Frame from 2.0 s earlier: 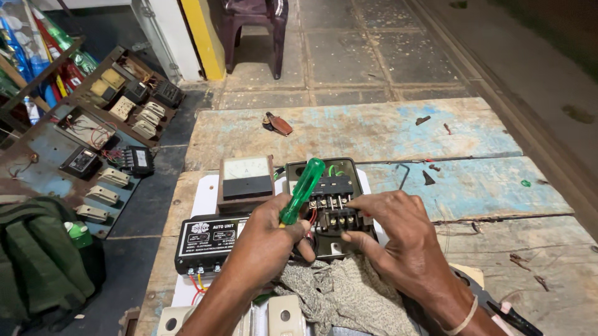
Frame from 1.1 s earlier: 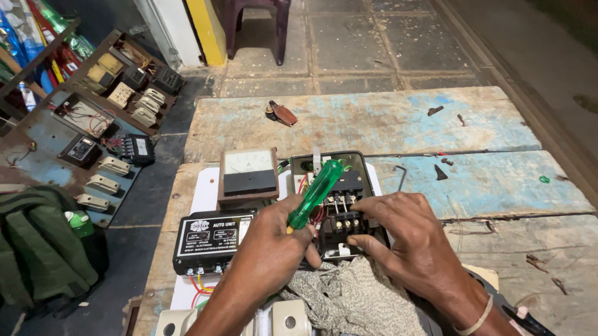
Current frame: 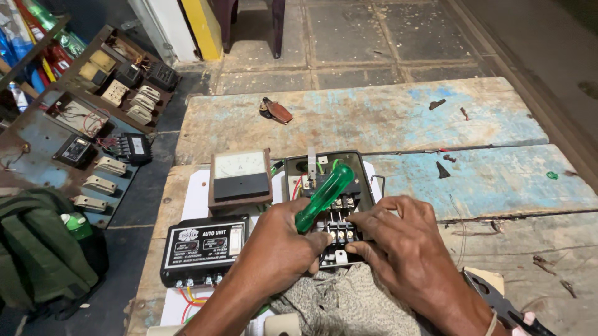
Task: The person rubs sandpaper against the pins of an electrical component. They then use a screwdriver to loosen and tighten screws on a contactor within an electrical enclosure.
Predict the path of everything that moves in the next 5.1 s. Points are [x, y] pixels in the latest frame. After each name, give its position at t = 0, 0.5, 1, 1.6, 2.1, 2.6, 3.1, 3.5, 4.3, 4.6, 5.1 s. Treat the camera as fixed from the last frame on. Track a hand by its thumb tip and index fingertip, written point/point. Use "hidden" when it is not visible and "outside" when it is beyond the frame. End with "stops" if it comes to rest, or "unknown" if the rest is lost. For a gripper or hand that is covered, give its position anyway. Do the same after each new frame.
green-handled screwdriver with yellow shaft: [305, 220] [306, 218] [307, 219] [308, 219] [312, 219] [316, 212] [315, 209] [314, 205] [331, 189] [459, 168] [422, 222]
left hand: [330, 238]/[331, 215] [329, 231]/[334, 227] [327, 232]/[333, 224] [327, 233]/[334, 226] [329, 232]/[323, 207] [328, 233]/[315, 196] [334, 236]/[307, 194] [338, 237]/[303, 195] [346, 234]/[307, 191] [338, 237]/[307, 199] [337, 237]/[310, 187]
right hand: [351, 250]/[352, 214] [352, 245]/[353, 211] [357, 247]/[357, 212] [353, 246]/[353, 209] [353, 245]/[354, 209] [354, 244]/[357, 209] [353, 246]/[357, 211] [353, 245]/[358, 212] [349, 157]/[350, 152] [534, 114]/[497, 137] [488, 231]/[505, 214]

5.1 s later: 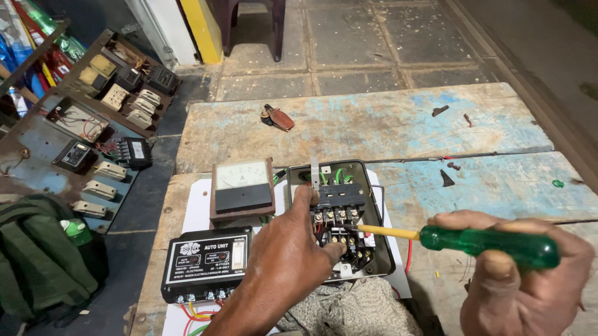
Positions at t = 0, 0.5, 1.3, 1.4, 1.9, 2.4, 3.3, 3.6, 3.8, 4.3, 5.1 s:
green-handled screwdriver with yellow shaft: [427, 237] [408, 265] [398, 258] [398, 262] [443, 265] [417, 262] [406, 275] stops
left hand: [339, 249]/[311, 197] [340, 252]/[311, 196] [342, 248]/[312, 198] [340, 250]/[313, 198] [339, 249]/[315, 194] [337, 251]/[315, 197] [338, 251]/[334, 211] [337, 249]/[334, 215] [337, 250]/[332, 218] [336, 249]/[336, 212] [344, 252]/[337, 214]
right hand: [496, 250]/[513, 229] [480, 301]/[471, 279] [452, 295]/[451, 274] [444, 314]/[448, 280] [507, 293]/[493, 263] [485, 317]/[457, 279] [448, 307]/[424, 286] [432, 315]/[423, 282] [470, 307]/[427, 289] [447, 297]/[428, 283] [474, 297]/[429, 284]

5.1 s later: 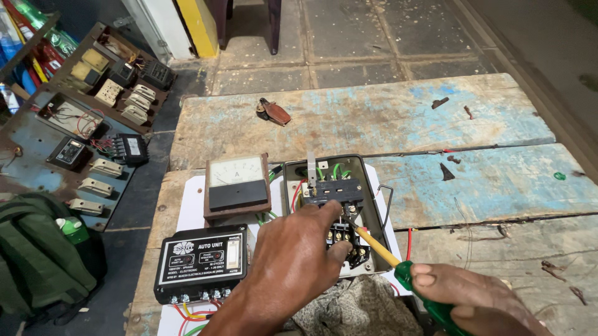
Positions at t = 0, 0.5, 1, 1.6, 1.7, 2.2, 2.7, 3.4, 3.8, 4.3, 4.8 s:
green-handled screwdriver with yellow shaft: [402, 271] [397, 270] [411, 254] [415, 268] [414, 266] [399, 261] [410, 258] [411, 261] [416, 260] [446, 276] [430, 273]
right hand: [472, 291]/[427, 279] [428, 314]/[423, 286] [455, 295]/[460, 263] [468, 303]/[450, 275] [458, 331]/[472, 302] [426, 315]/[419, 270] [441, 301]/[453, 283] [442, 306]/[461, 286] [444, 303]/[463, 286] [492, 315]/[520, 305] [460, 314]/[496, 312]

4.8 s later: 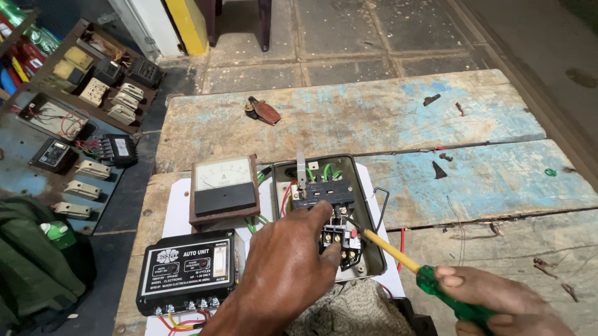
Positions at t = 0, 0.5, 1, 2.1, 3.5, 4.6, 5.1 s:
green-handled screwdriver with yellow shaft: [423, 274] [420, 281] [415, 290] [412, 291] [415, 288] [434, 268] [428, 264]
left hand: [335, 249]/[326, 213] [336, 250]/[325, 218] [336, 250]/[322, 215] [332, 250]/[325, 210] [337, 247]/[324, 212] [336, 252]/[320, 214] [338, 262]/[328, 221]
right hand: [454, 316]/[490, 314] [453, 325]/[443, 292] [451, 328]/[441, 297] outside/[442, 301] [459, 320]/[439, 304] [356, 253]/[361, 214] [355, 255]/[362, 221]

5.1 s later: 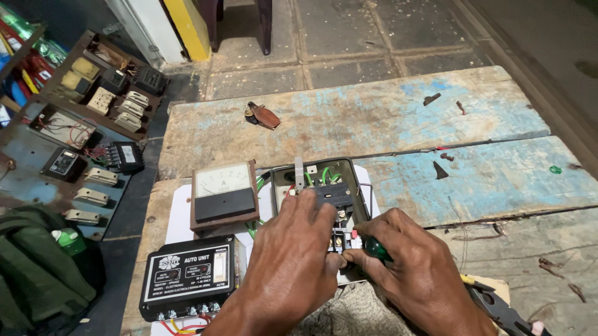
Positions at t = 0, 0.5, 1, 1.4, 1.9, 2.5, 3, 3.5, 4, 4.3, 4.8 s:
green-handled screwdriver with yellow shaft: [425, 266] [462, 258] [484, 258] [448, 260] [446, 263] [444, 278] [464, 281] [421, 259] [410, 249] [419, 260] [397, 271]
left hand: [336, 265]/[325, 224] [333, 255]/[324, 214] [338, 258]/[308, 182] [341, 261]/[304, 189] [341, 260]/[303, 186] [341, 259]/[321, 216] [337, 257]/[322, 211] [335, 257]/[324, 222] stops
right hand: [352, 258]/[359, 224] [385, 235]/[388, 203] [565, 270]/[536, 249] [540, 282]/[495, 268] [534, 284]/[487, 269] [509, 312]/[468, 290] [511, 303]/[474, 281] [475, 300]/[455, 261] [458, 284]/[440, 236] [455, 296]/[438, 262] [424, 320]/[432, 277]

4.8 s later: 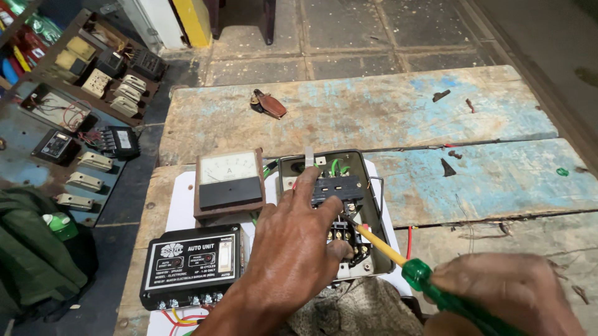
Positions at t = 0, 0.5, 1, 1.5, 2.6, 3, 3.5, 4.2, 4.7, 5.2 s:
green-handled screwdriver with yellow shaft: [410, 269] [423, 264] [533, 276] [443, 269] [429, 264] [430, 264] [425, 265] [428, 264] [495, 246] [440, 256]
left hand: [342, 252]/[334, 212] [345, 252]/[338, 214] [340, 250]/[335, 213] [339, 252]/[338, 210] [344, 254]/[331, 188] [346, 253]/[331, 215] [354, 258]/[323, 182] [343, 258]/[330, 177] [348, 257]/[327, 173] [349, 254]/[330, 170]
right hand: [437, 320]/[447, 277] [457, 292]/[446, 272] [489, 276]/[477, 247] [375, 266]/[373, 219] [366, 252]/[369, 221] [371, 253]/[369, 220] [366, 254]/[369, 221] [366, 256]/[365, 217] [457, 245]/[450, 221] [470, 277]/[466, 249]

